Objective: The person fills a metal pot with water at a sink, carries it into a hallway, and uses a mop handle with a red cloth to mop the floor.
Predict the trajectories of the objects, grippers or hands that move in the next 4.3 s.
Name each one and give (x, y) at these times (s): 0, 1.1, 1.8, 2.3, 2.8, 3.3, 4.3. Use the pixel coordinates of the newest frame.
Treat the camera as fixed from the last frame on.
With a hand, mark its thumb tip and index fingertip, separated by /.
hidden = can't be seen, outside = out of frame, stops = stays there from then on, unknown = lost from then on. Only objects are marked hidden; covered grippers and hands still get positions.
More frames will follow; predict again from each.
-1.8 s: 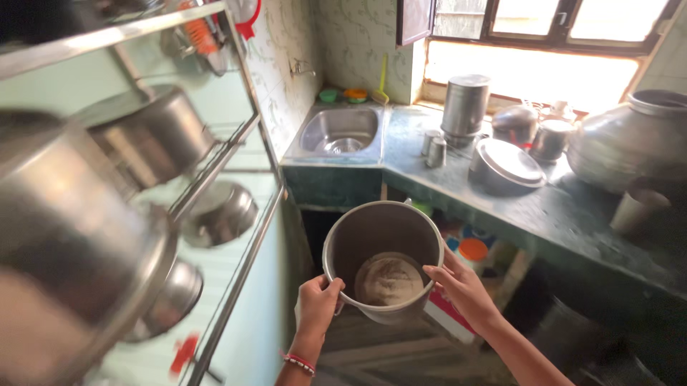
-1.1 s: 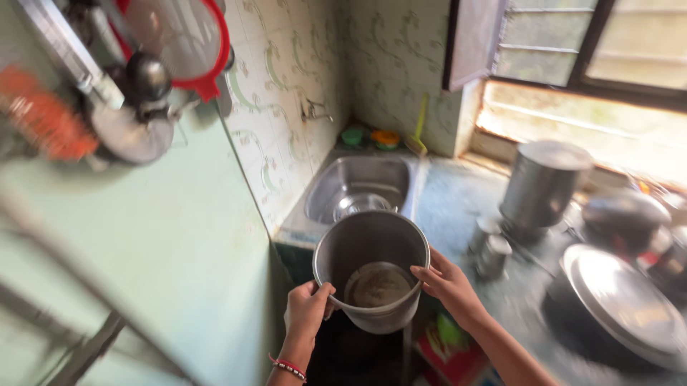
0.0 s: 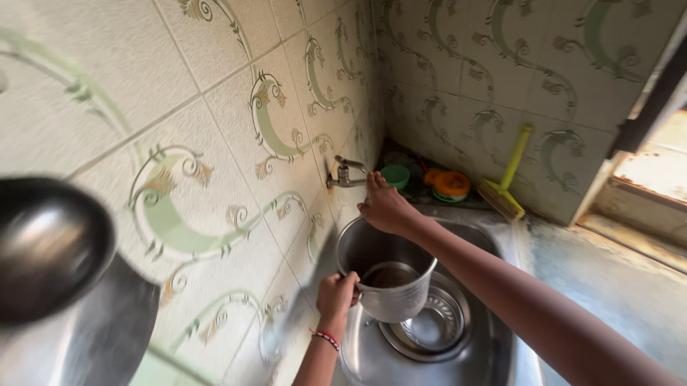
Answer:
metal pot with wire handle: (388, 266) (415, 245) (445, 232) (454, 237) (463, 227) (448, 228) (419, 229)
left hand: (357, 276)/(355, 287) (380, 257)/(379, 261) (394, 254)/(401, 256) (402, 238)/(410, 239) (403, 242)/(408, 245) (402, 251)/(404, 250) (382, 245)/(386, 240)
right hand: (359, 204)/(372, 169) (399, 195)/(396, 197) (429, 246)/(446, 223) (406, 249)/(416, 223) (412, 243)/(421, 216) (412, 247)/(430, 218) (436, 254)/(450, 228)

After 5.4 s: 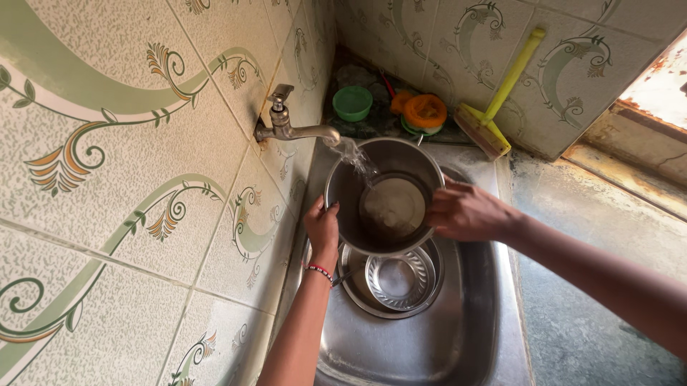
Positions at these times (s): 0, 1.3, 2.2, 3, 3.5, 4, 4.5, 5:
metal pot with wire handle: (385, 197) (409, 226) (419, 232) (368, 204) (371, 205) (373, 194) (371, 198) (370, 201)
left hand: (337, 204)/(338, 195) (351, 200)/(360, 193) (359, 211)/(370, 215) (333, 234)/(344, 241) (337, 236)/(347, 244) (344, 227)/(355, 233) (342, 231)/(353, 237) (340, 236)/(350, 240)
right hand: (431, 230)/(421, 222) (417, 233)/(428, 213) (388, 187)/(401, 177) (349, 146)/(345, 86) (260, 92)/(263, 92) (256, 105)/(270, 97) (262, 104)/(265, 98) (258, 88)/(255, 89)

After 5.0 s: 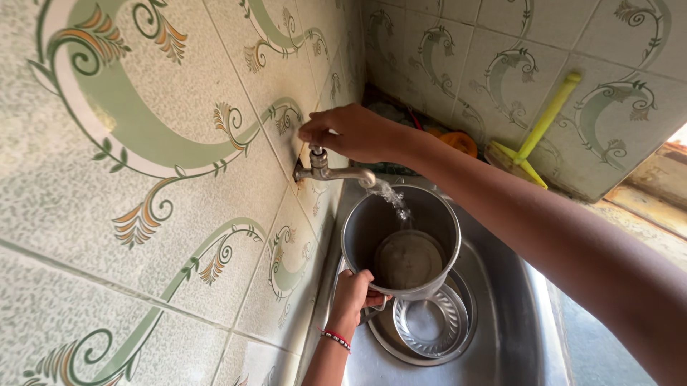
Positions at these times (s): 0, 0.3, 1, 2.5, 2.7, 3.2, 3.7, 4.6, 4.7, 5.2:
right hand: (304, 137)/(299, 135) (303, 132)/(305, 128) (308, 128)/(313, 119) (369, 145)/(352, 137) (376, 171)/(366, 172) (401, 197)/(395, 205) (407, 194)/(401, 187) (333, 115)/(330, 105) (313, 112)/(317, 100) (298, 135)/(310, 139)

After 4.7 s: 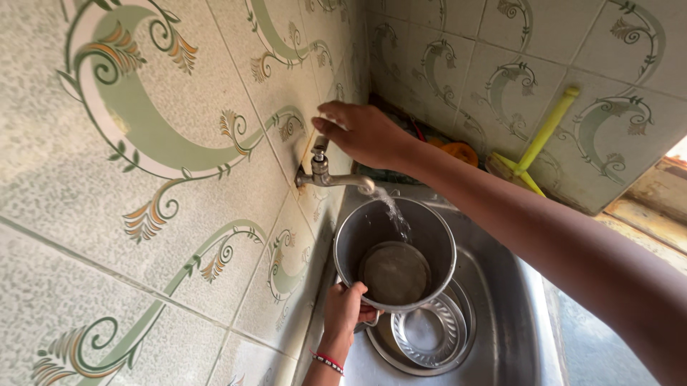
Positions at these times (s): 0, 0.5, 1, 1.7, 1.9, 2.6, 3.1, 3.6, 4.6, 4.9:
metal pot with wire handle: (394, 254) (395, 252) (399, 251) (398, 247) (402, 245) (406, 247) (405, 249) (403, 253) (409, 255) (408, 255)
left hand: (362, 287)/(370, 287) (363, 285)/(371, 290) (366, 286)/(376, 290) (365, 283)/(375, 286) (368, 280)/(376, 284) (373, 279)/(378, 283) (367, 276)/(376, 283) (346, 244)/(318, 223) (338, 105)/(327, 114) (335, 131)/(331, 134)
right hand: (316, 121)/(320, 110) (300, 142)/(312, 146) (333, 133)/(324, 132) (414, 203)/(429, 176) (429, 222)/(431, 209) (439, 238)/(441, 244) (451, 251)/(447, 261) (449, 265)/(444, 273) (457, 276)/(447, 282) (454, 276)/(447, 282)

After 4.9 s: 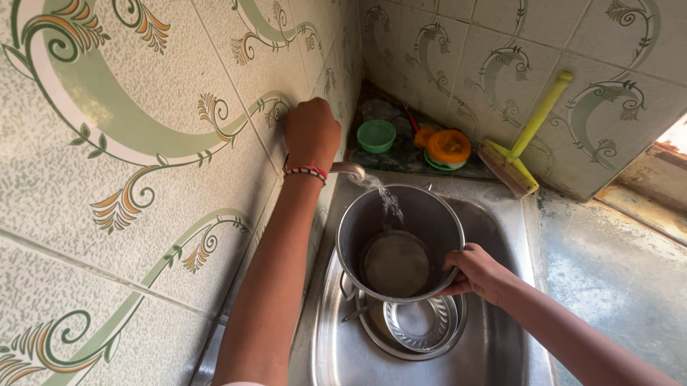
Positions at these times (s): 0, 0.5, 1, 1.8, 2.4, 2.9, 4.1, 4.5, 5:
left hand: (326, 116)/(321, 119) (325, 117)/(321, 121) (326, 118)/(322, 118) (326, 118)/(321, 119) (330, 117)/(323, 122) (330, 116)/(323, 121) (327, 117)/(338, 114) stops

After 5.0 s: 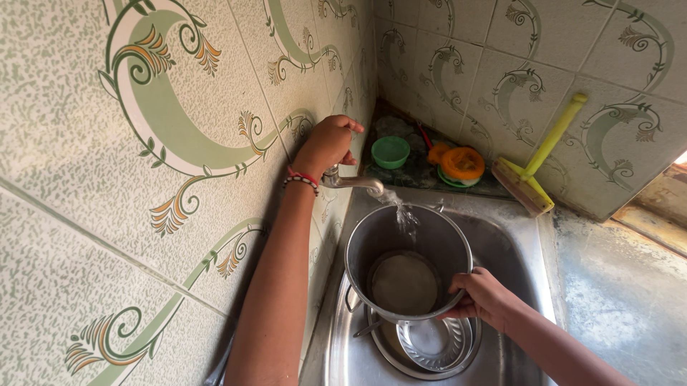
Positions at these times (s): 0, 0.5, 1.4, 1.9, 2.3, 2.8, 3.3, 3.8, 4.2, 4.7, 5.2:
metal pot with wire handle: (409, 262) (412, 256) (418, 254) (420, 253) (422, 254) (422, 255) (424, 250) (420, 253) (422, 258) (423, 263) (421, 267)
left hand: (344, 135)/(359, 130) (348, 136)/(355, 133) (351, 135)/(345, 135) (352, 137)/(345, 131) (413, 199)/(414, 183) (364, 235)/(342, 217) (368, 231)/(366, 239) (367, 237)/(366, 245) (369, 245)/(369, 252) (371, 263)/(370, 265) (369, 268)/(369, 269)
right hand: (453, 284)/(446, 293) (457, 280)/(449, 288) (461, 276)/(454, 286) (464, 276)/(457, 283) (466, 278)/(461, 288) (470, 278)/(463, 284) (477, 264)/(469, 267) (472, 264)/(468, 265) (472, 266)/(467, 270) stops

